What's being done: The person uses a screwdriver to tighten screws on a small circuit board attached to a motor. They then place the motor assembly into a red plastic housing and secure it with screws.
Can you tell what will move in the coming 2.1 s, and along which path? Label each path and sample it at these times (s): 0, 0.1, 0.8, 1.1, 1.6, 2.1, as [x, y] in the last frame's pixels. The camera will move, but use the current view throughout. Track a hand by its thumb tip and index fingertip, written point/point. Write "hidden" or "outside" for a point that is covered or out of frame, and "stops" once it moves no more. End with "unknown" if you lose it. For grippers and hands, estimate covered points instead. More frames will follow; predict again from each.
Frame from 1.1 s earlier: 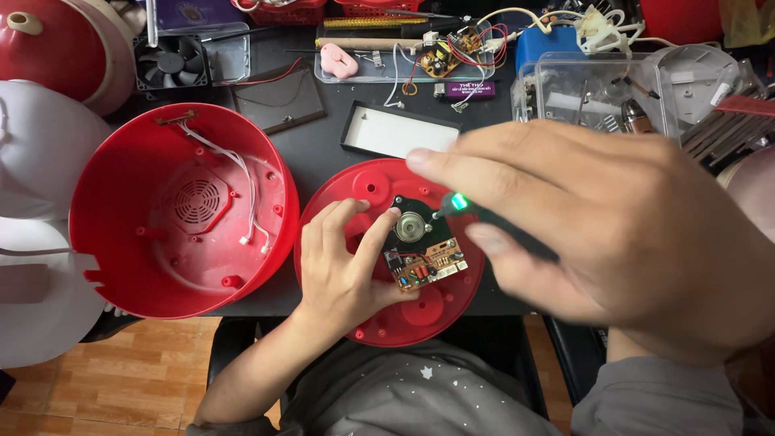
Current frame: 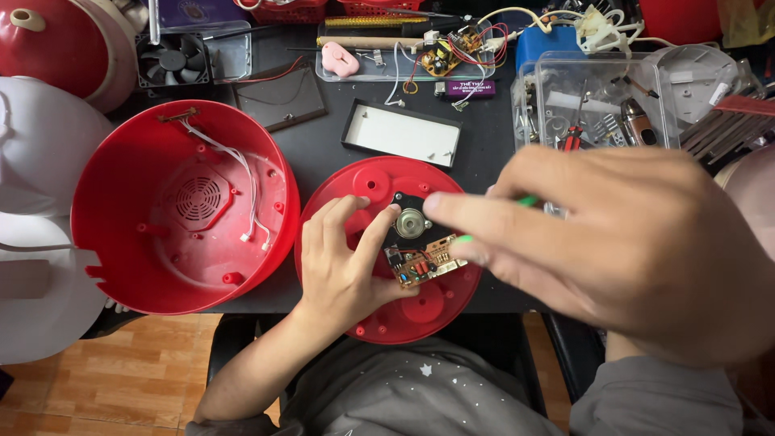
screwdriver with green light: [496, 218] [472, 208] [583, 180] [617, 171] [598, 178] [599, 183]
right hand: [470, 232]/[439, 205] [452, 215]/[458, 178] [567, 146]/[513, 134] [445, 239]/[463, 223] [463, 213]/[460, 225] [445, 223]/[456, 212]

